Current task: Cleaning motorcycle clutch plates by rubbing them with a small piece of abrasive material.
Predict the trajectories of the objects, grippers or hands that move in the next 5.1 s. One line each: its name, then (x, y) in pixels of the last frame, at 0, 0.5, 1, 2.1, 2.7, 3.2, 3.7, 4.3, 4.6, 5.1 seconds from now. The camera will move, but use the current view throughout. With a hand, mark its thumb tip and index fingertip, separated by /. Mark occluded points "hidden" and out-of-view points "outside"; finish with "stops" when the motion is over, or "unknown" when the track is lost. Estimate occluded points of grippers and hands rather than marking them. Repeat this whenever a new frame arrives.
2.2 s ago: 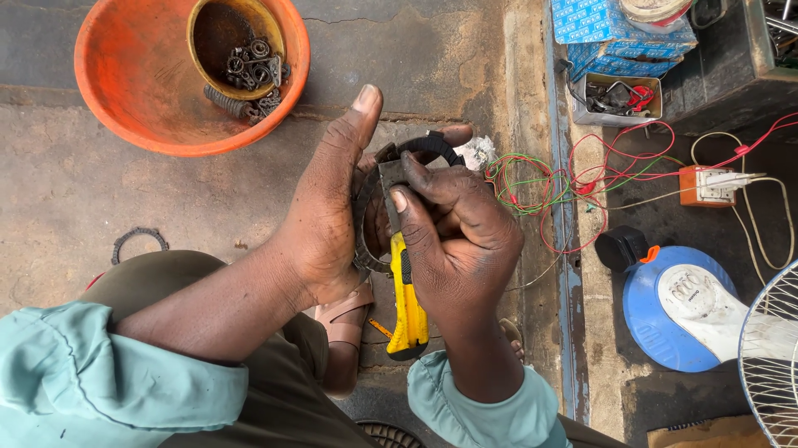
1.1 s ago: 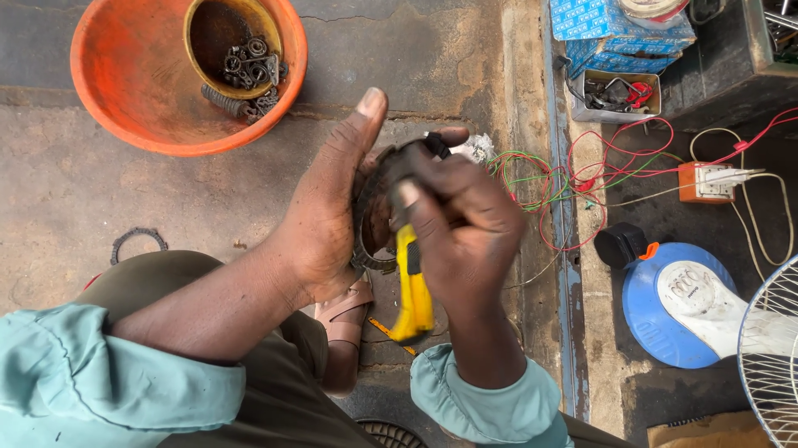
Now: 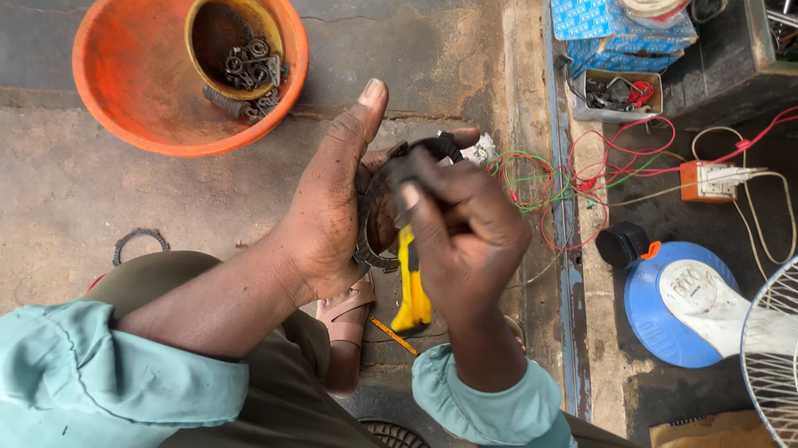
black toothed clutch plate ring: (409, 200) (408, 200) (408, 200) (402, 195) (401, 195) (400, 197) (409, 197) (408, 187) (401, 166) (401, 160)
yellow utility knife: (410, 250) (420, 251) (402, 254) (398, 255) (402, 250) (409, 252) (404, 252) (417, 260) (446, 256) (404, 272)
left hand: (361, 88)/(465, 138) (362, 90)/(467, 140) (359, 86)/(464, 138) (343, 79)/(456, 140) (349, 83)/(455, 137) (349, 86)/(451, 139) (354, 83)/(465, 138) (336, 71)/(463, 126) (308, 61)/(443, 71) (333, 82)/(441, 62)
right hand: (412, 188)/(421, 172) (414, 191)/(421, 169) (394, 199)/(401, 185) (385, 194)/(393, 177) (394, 191)/(402, 174) (389, 197)/(398, 178) (394, 204)/(403, 186) (393, 216)/(413, 174) (397, 225)/(413, 202) (363, 244)/(378, 205)

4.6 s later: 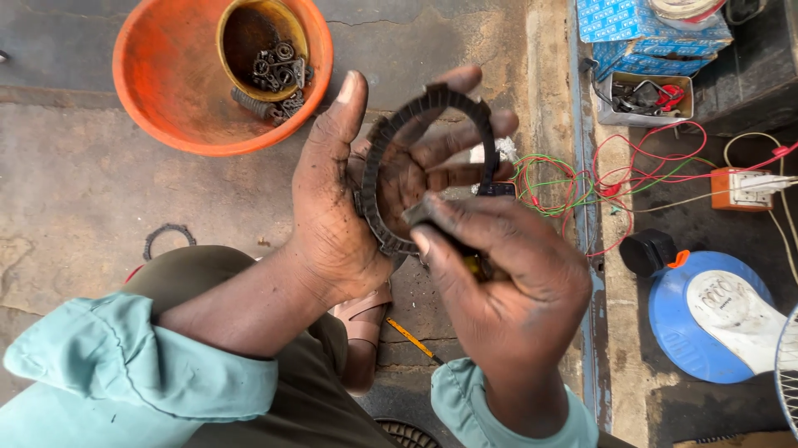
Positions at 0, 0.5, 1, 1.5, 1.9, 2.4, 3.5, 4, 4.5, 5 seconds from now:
black toothed clutch plate ring: (428, 172) (428, 166) (422, 166) (440, 171) (443, 180) (430, 179) (439, 202) (443, 204) (441, 211) (435, 214)
yellow utility knife: (471, 264) (429, 280) (442, 277) (463, 269) (441, 269) (433, 266) (446, 256) (458, 251) (451, 253) (448, 254)
left hand: (339, 67)/(472, 75) (364, 88)/(470, 67) (379, 111)/(466, 71) (385, 108)/(480, 73) (394, 121)/(487, 83) (378, 125)/(472, 81) (423, 127)/(496, 128) (430, 130)/(504, 134) (438, 130)/(502, 145) (432, 137)/(487, 147)
right hand: (421, 231)/(439, 209) (387, 250)/(404, 211) (394, 247)/(403, 206) (408, 256)/(437, 215) (418, 230)/(440, 206) (402, 218)/(415, 205) (430, 207)/(442, 187) (423, 220)/(439, 205) (421, 218)/(439, 204) (417, 219)/(430, 208)

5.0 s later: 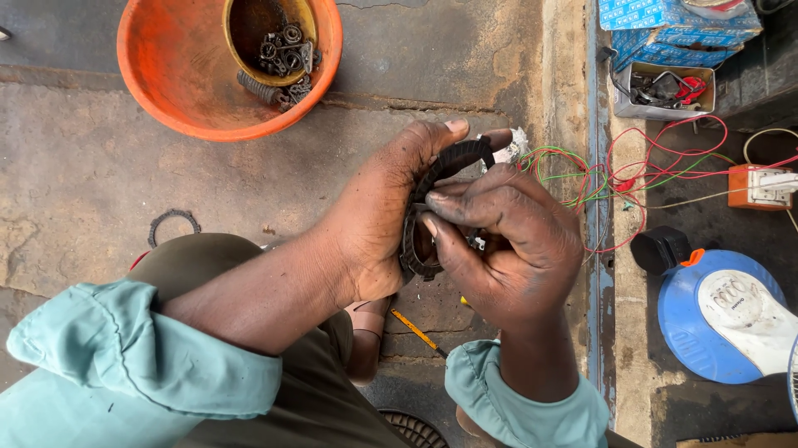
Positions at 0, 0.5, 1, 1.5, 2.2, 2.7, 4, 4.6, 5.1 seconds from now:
black toothed clutch plate ring: (448, 207) (442, 197) (445, 163) (443, 160) (428, 150) stops
yellow utility knife: (461, 249) (461, 240) (475, 249) (459, 247) (450, 236) (463, 237) (457, 233) (463, 230) (470, 228)
left hand: (448, 126)/(504, 137) (430, 115)/(489, 126) (409, 72)/(497, 61) (409, 78)/(496, 63) (390, 69)/(468, 52) (391, 70)/(471, 54) (387, 75)/(461, 57) (388, 74)/(464, 57) (394, 71)/(468, 55)
right hand: (430, 212)/(445, 200) (426, 205)/(440, 199) (406, 223)/(426, 196) (399, 219)/(415, 192) (394, 198)/(404, 174) (400, 205)/(413, 183) (395, 204)/(405, 181) (398, 207)/(408, 184) (403, 208)/(412, 185)

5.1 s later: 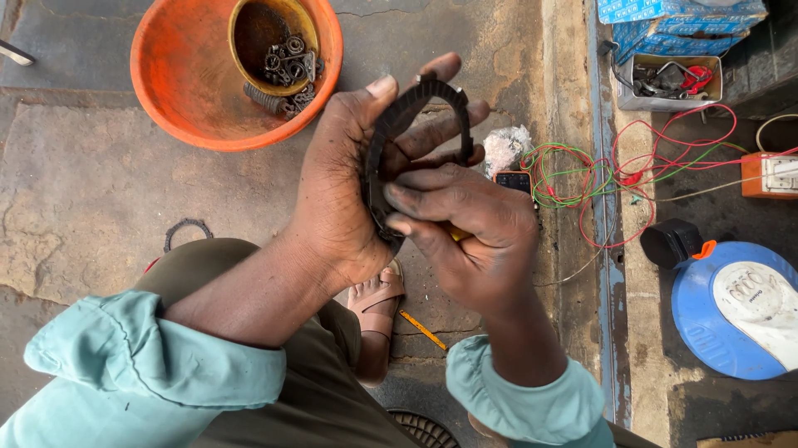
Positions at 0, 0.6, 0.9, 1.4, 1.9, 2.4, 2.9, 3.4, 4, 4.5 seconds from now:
yellow utility knife: (458, 233) (450, 231) (442, 228) (449, 230) (439, 221) (451, 221) (458, 240) (454, 236) (443, 237) (443, 220)
left hand: (374, 85)/(450, 63) (367, 85)/(441, 63) (366, 78)/(437, 54) (369, 86)/(438, 61) (368, 82)/(433, 59) (371, 82)/(446, 61) (382, 82)/(468, 64) (396, 92)/(474, 78) (381, 85)/(460, 74) (378, 88)/(450, 78)
right hand: (392, 216)/(399, 193) (387, 212)/(394, 190) (388, 202)/(393, 181) (390, 209)/(400, 188) (389, 197)/(394, 178) (398, 200)/(404, 177) (395, 216)/(406, 196) (393, 208)/(405, 185) (380, 210)/(387, 188) (392, 189)/(400, 171)

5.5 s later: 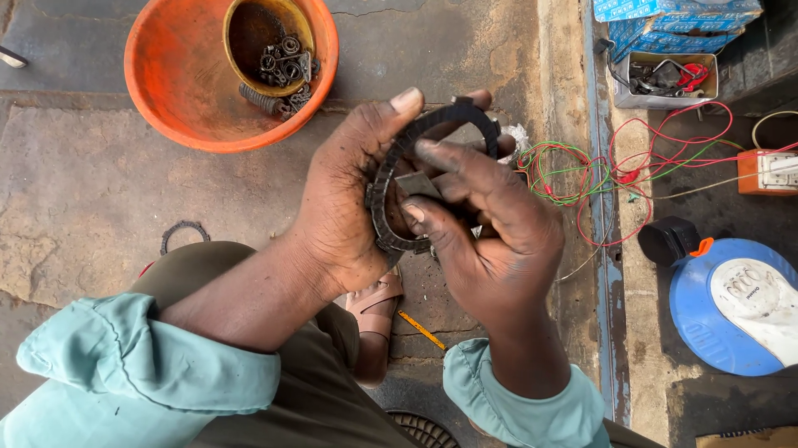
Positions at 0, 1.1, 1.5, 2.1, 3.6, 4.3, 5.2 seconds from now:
black toothed clutch plate ring: (434, 177) (439, 189) (440, 190) (433, 179) (368, 109) (387, 117) (370, 119)
yellow utility knife: (459, 217) (459, 230) (463, 237) hidden (477, 247) (474, 235) (441, 244)
left hand: (395, 95)/(476, 101) (412, 108)/(490, 125) (413, 108)/(493, 128) (396, 89)/(489, 106) (238, 29)/(403, 5) (270, 37)/(418, 13) (276, 70)/(373, 13)
right hand: (412, 203)/(438, 150) (407, 209)/(423, 188) (400, 215)/(413, 200) (401, 232)/(406, 214) (455, 190)/(476, 194) (430, 205)/(442, 208) (419, 204)/(432, 198)

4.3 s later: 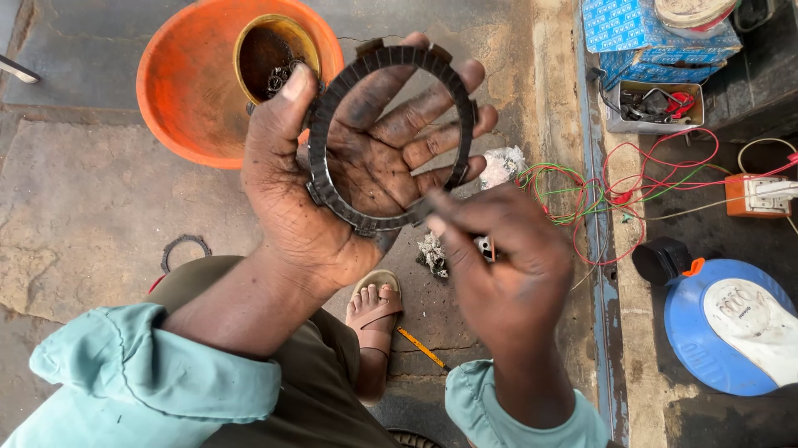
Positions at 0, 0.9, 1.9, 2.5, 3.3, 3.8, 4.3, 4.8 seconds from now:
black toothed clutch plate ring: (391, 136) (375, 137) (377, 141) (385, 137) (468, 209) (451, 196) (456, 199) (463, 223)
yellow utility knife: (474, 248) (442, 256) (450, 251) (412, 282) (499, 248) (455, 226) (467, 274) (508, 326)
left hand: (285, 63)/(421, 40) (290, 92)/(378, 39) (285, 129)/(369, 44) (294, 123)/(388, 39) (433, 296)/(511, 163) (440, 274)/(477, 147) (433, 288)/(480, 156) (451, 323)/(513, 180)
right hand: (431, 218)/(442, 221) (421, 217)/(433, 211) (426, 208)/(441, 202) (408, 229)/(422, 220) (473, 205)/(489, 178) (461, 239)/(447, 189) (426, 265)/(437, 247) (514, 284)/(491, 264)

